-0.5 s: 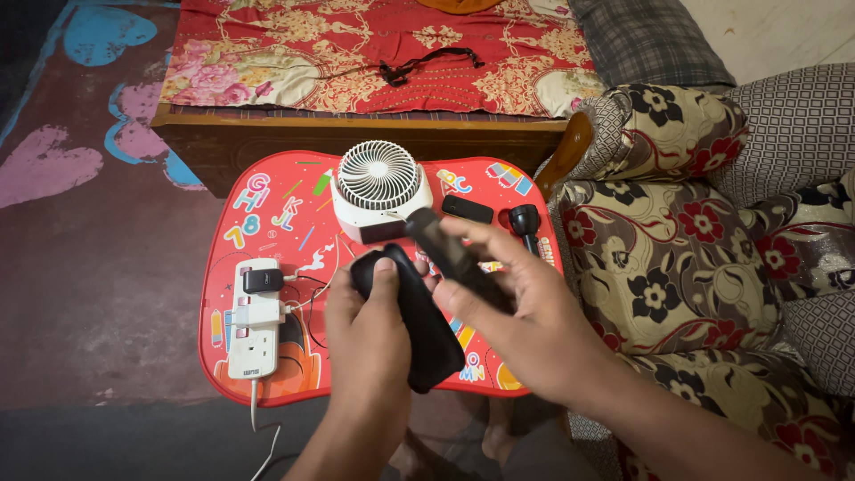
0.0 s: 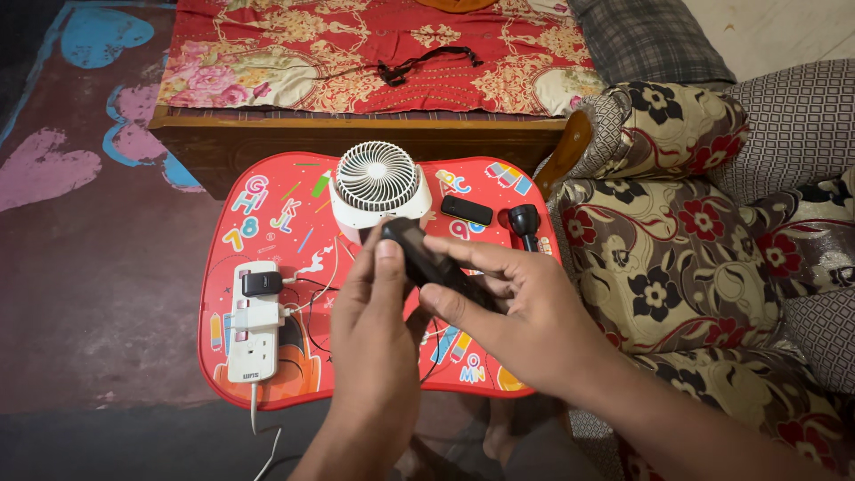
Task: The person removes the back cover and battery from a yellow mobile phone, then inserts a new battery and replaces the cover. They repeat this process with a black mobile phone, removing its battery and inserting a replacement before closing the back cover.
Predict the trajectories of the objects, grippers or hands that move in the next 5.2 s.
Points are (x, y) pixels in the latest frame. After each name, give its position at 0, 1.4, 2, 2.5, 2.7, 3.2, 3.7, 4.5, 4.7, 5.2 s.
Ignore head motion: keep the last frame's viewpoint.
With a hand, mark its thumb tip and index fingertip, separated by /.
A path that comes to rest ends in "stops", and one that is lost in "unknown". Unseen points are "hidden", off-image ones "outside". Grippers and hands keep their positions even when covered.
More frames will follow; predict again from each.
black mobile phone: (434, 270) (446, 268) (436, 279) (438, 270) (440, 253) (461, 224) (514, 188) (491, 168) (490, 175) (471, 173)
left hand: (380, 254)/(396, 221) (396, 259)/(383, 243) (388, 254)/(375, 250) (389, 245)/(382, 245) (402, 244)/(388, 238) (420, 231)/(396, 224) (466, 230)/(429, 224) (492, 202)/(490, 215) (507, 206)/(509, 216) (506, 213)/(512, 225)
right hand: (433, 301)/(420, 243) (472, 253)/(449, 234) (448, 338)/(454, 258) (463, 328)/(462, 226) (464, 314)/(479, 216) (466, 305)/(487, 213) (510, 264)/(502, 207) (489, 210)/(493, 186) (488, 215)/(489, 191) (474, 204)/(475, 184)

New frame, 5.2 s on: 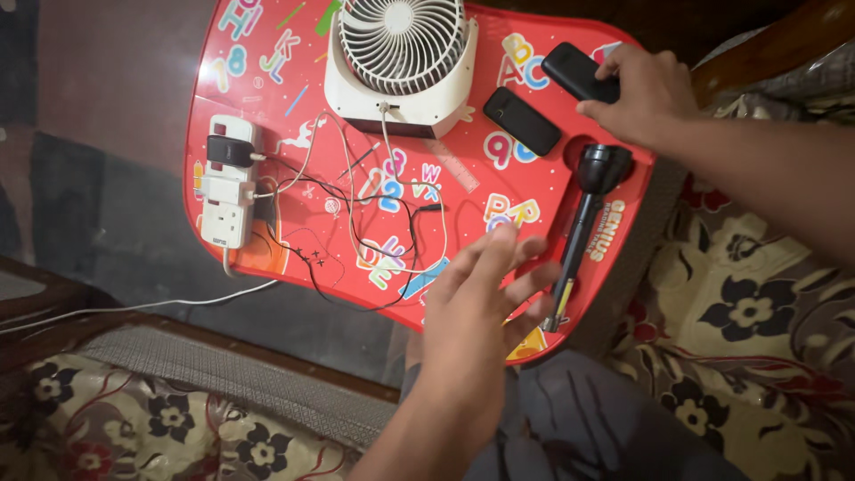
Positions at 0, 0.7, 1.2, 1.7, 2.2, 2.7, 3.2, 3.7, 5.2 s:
black mobile phone: (583, 75) (575, 82) (570, 89) (557, 68) stops
yellow mobile phone: (521, 120) (521, 120) (521, 120) (513, 106) (486, 127) (335, 197) (311, 222) (306, 241) (52, 315)
yellow phone's black back cover: (521, 120) (521, 120) (521, 120) (513, 106) (486, 127) (335, 197) (297, 224) (381, 194) hidden
left hand: (499, 231)/(519, 238) (506, 244)/(513, 257) (496, 253)/(506, 266) (463, 245)/(477, 251) (442, 241)/(456, 245) (309, 213)/(373, 183) (293, 215)/(357, 188) (268, 224)/(342, 193) (112, 224)/(196, 236)
right hand: (582, 114)/(606, 79) (573, 125)/(599, 81) (581, 123)/(594, 93) (524, 147)/(538, 75) (499, 170)/(515, 92) (373, 245)/(355, 117) (372, 300)/(406, 136) (463, 193)/(446, 181) (234, 304)/(241, 281)

